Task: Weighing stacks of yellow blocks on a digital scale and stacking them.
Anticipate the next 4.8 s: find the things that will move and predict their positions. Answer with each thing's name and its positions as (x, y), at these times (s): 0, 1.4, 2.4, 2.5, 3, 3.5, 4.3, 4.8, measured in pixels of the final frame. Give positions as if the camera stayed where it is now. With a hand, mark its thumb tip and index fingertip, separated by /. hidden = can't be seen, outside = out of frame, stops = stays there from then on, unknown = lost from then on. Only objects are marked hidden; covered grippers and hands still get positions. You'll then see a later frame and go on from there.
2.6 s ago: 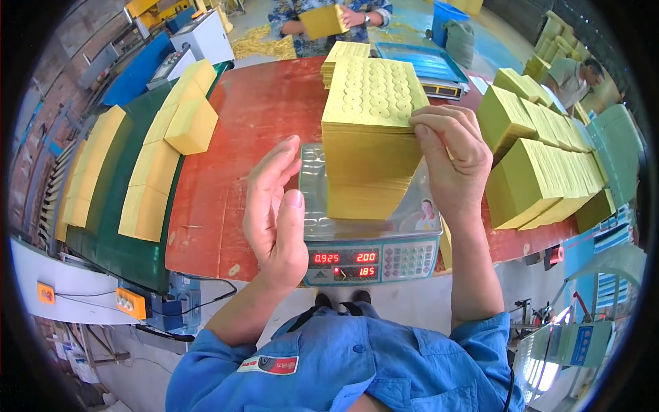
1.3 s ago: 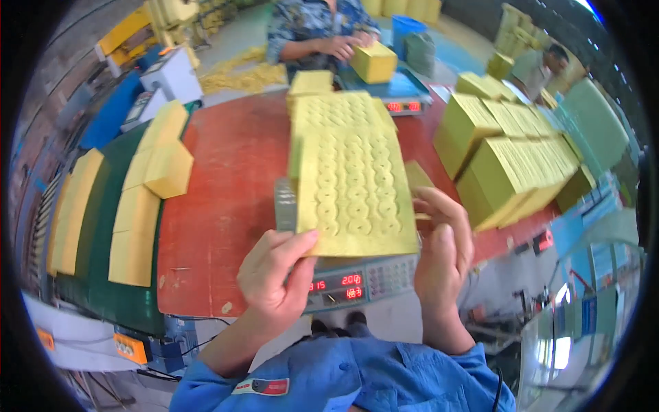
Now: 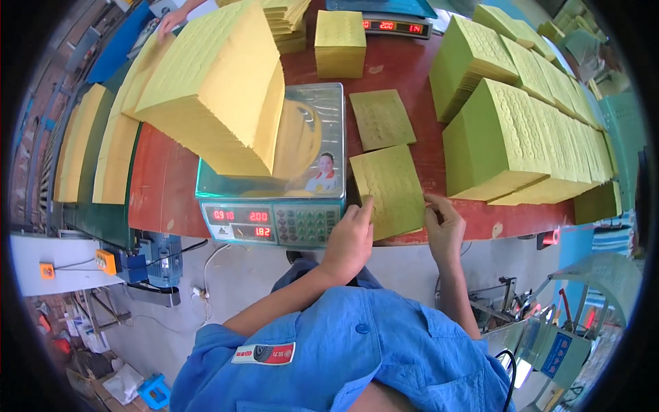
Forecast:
tall yellow paper stack: (218, 98) (218, 98) (246, 111) (253, 126) (247, 138) (250, 146) (552, 247) (590, 218)
left hand: (368, 224)/(371, 197) (186, 235)/(187, 227) (225, 135)/(243, 124) (222, 149)/(240, 139) (201, 149)/(225, 135) (189, 98)/(233, 102) (571, 240)/(583, 194) (602, 203)/(606, 198)
right hand: (429, 210)/(426, 198) (271, 238)/(261, 229) (278, 146)/(291, 121) (291, 165)/(300, 139) (282, 203)/(308, 181) (297, 205)/(293, 193) (525, 276)/(519, 252) (568, 239)/(560, 222)

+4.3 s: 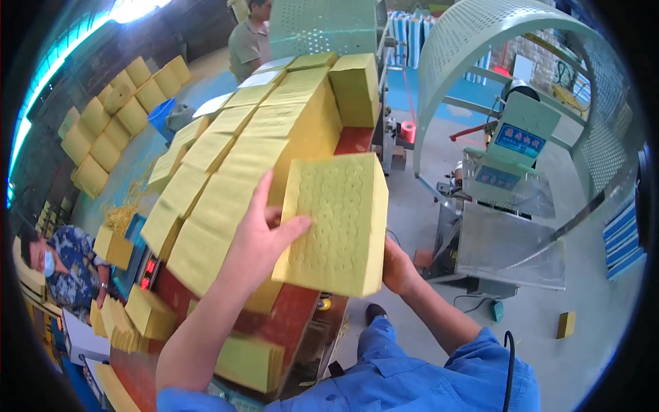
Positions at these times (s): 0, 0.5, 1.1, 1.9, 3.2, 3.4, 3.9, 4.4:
tall yellow paper stack: (332, 225) (354, 122) (348, 112) (348, 116) (332, 153) stops
left hand: (304, 221)/(274, 177) (335, 100)/(335, 90) (364, 105)/(346, 88) (365, 104)/(348, 86) unknown
right hand: (383, 235)/(362, 232) (381, 144)/(365, 148) (376, 149)/(373, 147) (375, 152)/(374, 145) outside outside outside outside

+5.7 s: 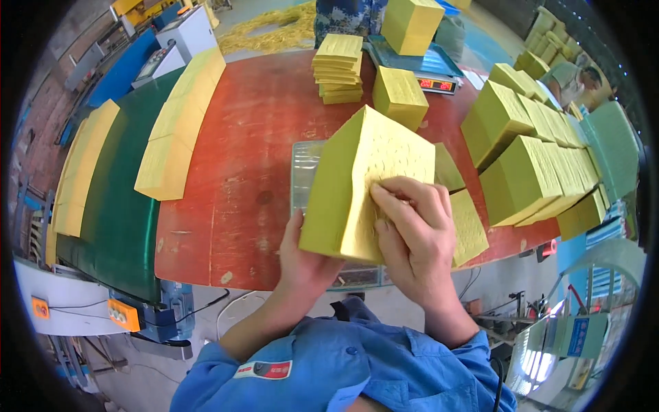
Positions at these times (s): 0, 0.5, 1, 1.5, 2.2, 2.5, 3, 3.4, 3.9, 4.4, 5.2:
yellow paper block: (366, 185) (376, 171) (368, 172) stops
yellow paper block: (164, 168) (164, 168) (164, 168) (164, 168) (164, 168) (164, 168) (182, 184) (226, 251) (231, 285) (240, 300) (381, 119)
left hand: (303, 214)/(333, 198) (328, 217)/(315, 186) (345, 200)/(332, 163) (351, 214)/(349, 180) (180, 236)/(171, 215) (138, 180)/(130, 169) (182, 190)/(182, 168) (209, 241)/(199, 208) (214, 301)/(220, 285) (208, 315)/(223, 299) (342, 76)/(349, 98)
right hand: (381, 225)/(379, 191) (397, 188)/(392, 174) (415, 191)/(408, 174) (430, 209)/(431, 191) (227, 217)/(210, 204) (167, 158)/(164, 146) (193, 174)/(197, 167) (237, 242)/(245, 222) (242, 286)/(257, 261) (270, 299)/(276, 288) (426, 121)/(406, 126)

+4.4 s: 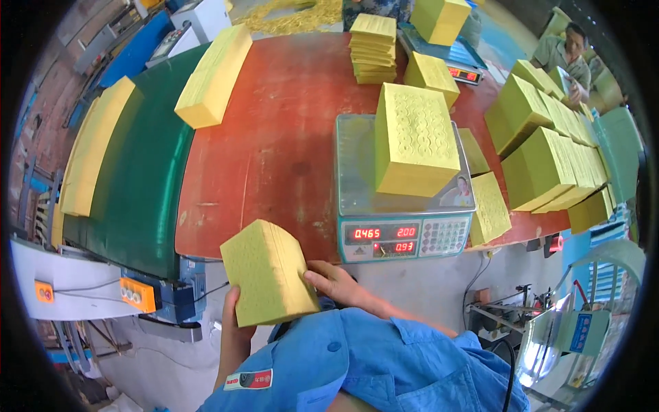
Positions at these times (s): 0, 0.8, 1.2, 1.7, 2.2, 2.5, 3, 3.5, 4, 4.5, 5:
yellow paper block: (415, 140) (415, 140) (415, 140) (414, 175) (425, 171) stops
yellow paper block: (270, 274) (451, 98) (450, 101) (446, 103) (455, 120) stops
thin bunch of embossed yellow sheets: hidden hidden hidden hidden hidden hidden hidden hidden (459, 70) (460, 63) (490, 100)
left hand: (236, 290)/(251, 274) (407, 52)/(400, 75) (402, 58)/(398, 79) (371, 98)/(385, 97) (336, 127)/(343, 112) (275, 229)/(287, 202) (271, 249)/(295, 227) (325, 202)/(342, 185) (410, 104)/(416, 82) (409, 94)/(417, 84) (404, 129)/(431, 108)
right hand: (304, 272)/(306, 263) (467, 102)/(446, 106) (461, 108)/(441, 113) (459, 114)/(439, 107) (470, 127)/(448, 113) (500, 202)/(483, 182) (487, 246)/(476, 224) (486, 229)/(477, 208) (477, 115)/(480, 102) (482, 99)/(482, 96) (507, 137)/(506, 130)

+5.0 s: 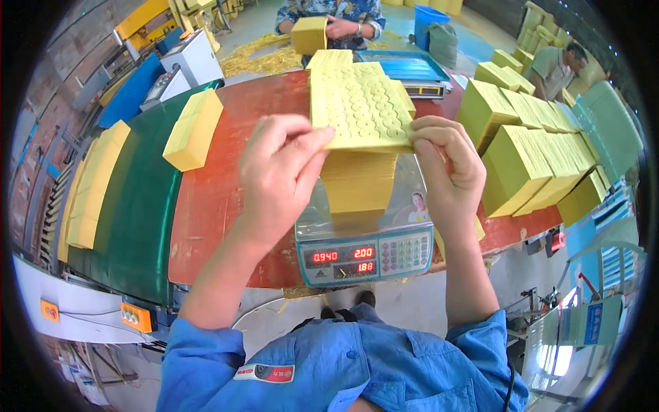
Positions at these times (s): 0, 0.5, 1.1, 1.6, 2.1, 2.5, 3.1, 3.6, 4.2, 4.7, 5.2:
thin bunch of embossed yellow sheets: (360, 113) (425, 198) (467, 210) (460, 218) stops
embossed yellow sheet: hidden hidden hidden hidden hidden hidden hidden (349, 92) (352, 106) (353, 149) (438, 221)
left hand: (317, 157)/(328, 134) (360, 229)/(364, 215) (440, 243)/(439, 229) (451, 254)/(452, 239) (327, 281)/(331, 269) (277, 289)/(280, 279) (298, 169)/(301, 153) (320, 132)/(322, 119) (317, 139)/(311, 138) (301, 179)/(303, 178) (405, 249)/(405, 251)
right hand: (422, 142)/(421, 135) (447, 234)/(442, 213) (480, 230)/(477, 220) (478, 226)/(480, 212) (443, 253)/(443, 240) (412, 265)/(411, 255) (403, 178)/(402, 166) (394, 126)/(394, 117) (415, 128)/(417, 117) (404, 185)/(406, 151) (467, 256)/(472, 240)

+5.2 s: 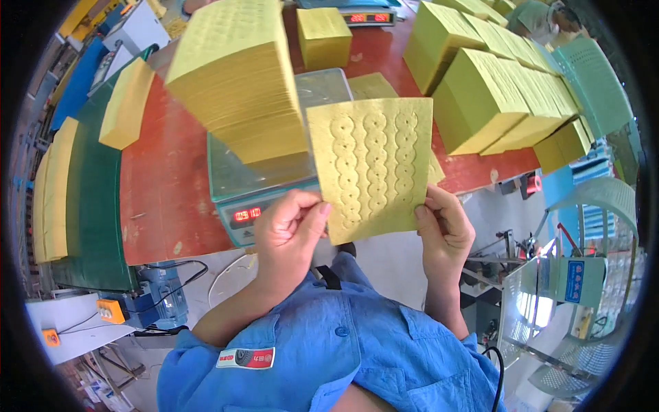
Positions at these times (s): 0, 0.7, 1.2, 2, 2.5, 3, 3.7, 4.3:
yellow paper block: (263, 132) (263, 132) (263, 132) (263, 132) (263, 132) (277, 167) (298, 186) (500, 200)
yellow paper block: (232, 62) (232, 62) (232, 62) (232, 62) (232, 62) (248, 96) (274, 122) (540, 188)
embossed yellow sheet: (372, 168) (402, 161) (410, 160) stops
left hand: (326, 207)/(327, 209) (390, 193)/(387, 177) (399, 208)/(397, 194) (210, 256)/(217, 248) (175, 64)/(198, 64) (210, 82)/(238, 90) (212, 98)/(246, 101) (545, 170)/(553, 139)
right hand: (417, 211)/(421, 191) (440, 171)/(437, 158) (439, 173)/(439, 158) (328, 224)/(324, 213) (323, 72)/(316, 68) (315, 104)/(307, 94) (328, 192)/(312, 185) (501, 223)/(486, 205)

